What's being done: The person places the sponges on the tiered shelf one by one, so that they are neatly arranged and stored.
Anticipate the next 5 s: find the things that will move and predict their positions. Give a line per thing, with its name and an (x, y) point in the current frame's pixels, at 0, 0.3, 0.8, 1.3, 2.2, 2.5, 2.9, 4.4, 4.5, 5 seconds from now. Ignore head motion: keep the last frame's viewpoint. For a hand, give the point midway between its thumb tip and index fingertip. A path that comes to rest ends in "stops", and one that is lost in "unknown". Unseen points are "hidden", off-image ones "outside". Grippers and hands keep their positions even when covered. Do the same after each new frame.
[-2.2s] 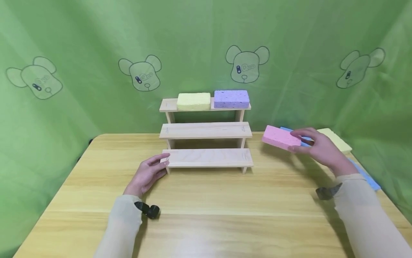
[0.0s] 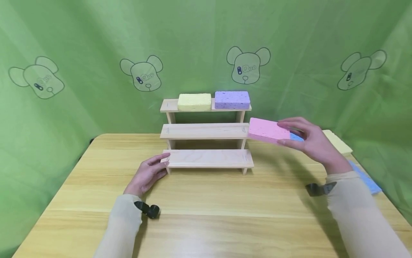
pink sponge: (269, 132) (262, 130) (251, 130) (242, 129) (231, 130) (227, 130) (219, 130) (198, 131) (197, 131) (194, 130)
right hand: (287, 133) (280, 131) (270, 131) (260, 131) (249, 130) (244, 131) (237, 130) (216, 130) (215, 131) (212, 129)

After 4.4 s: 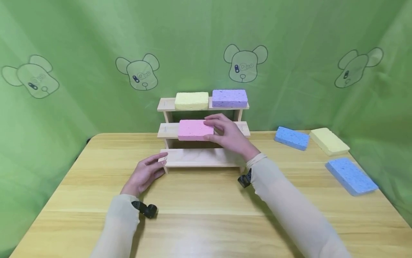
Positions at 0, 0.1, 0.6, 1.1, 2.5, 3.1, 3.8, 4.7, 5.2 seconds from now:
right hand: (213, 129) (212, 130) (210, 128) (210, 128) (244, 135) (259, 136) (280, 136) (304, 136) (312, 136)

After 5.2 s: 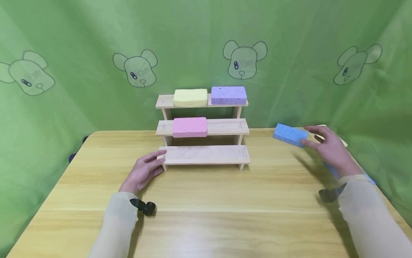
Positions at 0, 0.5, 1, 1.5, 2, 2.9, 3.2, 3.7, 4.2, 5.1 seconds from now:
right hand: (311, 133) (311, 133) (309, 132) (304, 134) (305, 137) (307, 138) (309, 138) (310, 138) (309, 139) (304, 139)

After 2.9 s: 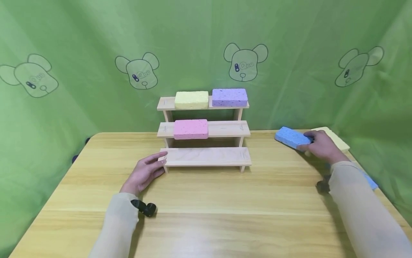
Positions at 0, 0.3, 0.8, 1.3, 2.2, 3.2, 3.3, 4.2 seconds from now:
blue sponge: (294, 139) (295, 139) (295, 139) (294, 140) (288, 139) (284, 137) (284, 137) (279, 132)
right hand: (309, 140) (311, 140) (311, 140) (310, 141) (305, 141) (302, 140) (302, 139) (297, 135)

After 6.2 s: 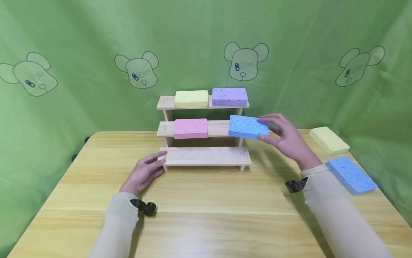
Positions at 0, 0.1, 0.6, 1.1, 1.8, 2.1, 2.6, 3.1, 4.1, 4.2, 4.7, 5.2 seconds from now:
blue sponge: (249, 128) (248, 128) (240, 128) (235, 127) (230, 127) stops
right hand: (267, 129) (265, 129) (258, 129) (254, 128) (248, 127) (248, 127) (257, 128) (274, 133) (311, 149) (315, 150) (338, 160) (356, 166)

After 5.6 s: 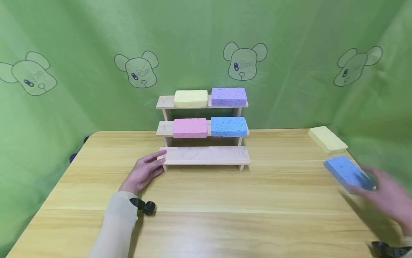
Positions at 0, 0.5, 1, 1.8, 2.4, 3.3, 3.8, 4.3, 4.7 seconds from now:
blue sponge: (350, 174) (348, 174) (347, 173) (335, 169) (319, 164) (289, 159) (281, 155) (270, 155) (267, 155)
right hand: (363, 173) (364, 178) (363, 179) (352, 174) (340, 170) (312, 164) (303, 161) (296, 160) (292, 160)

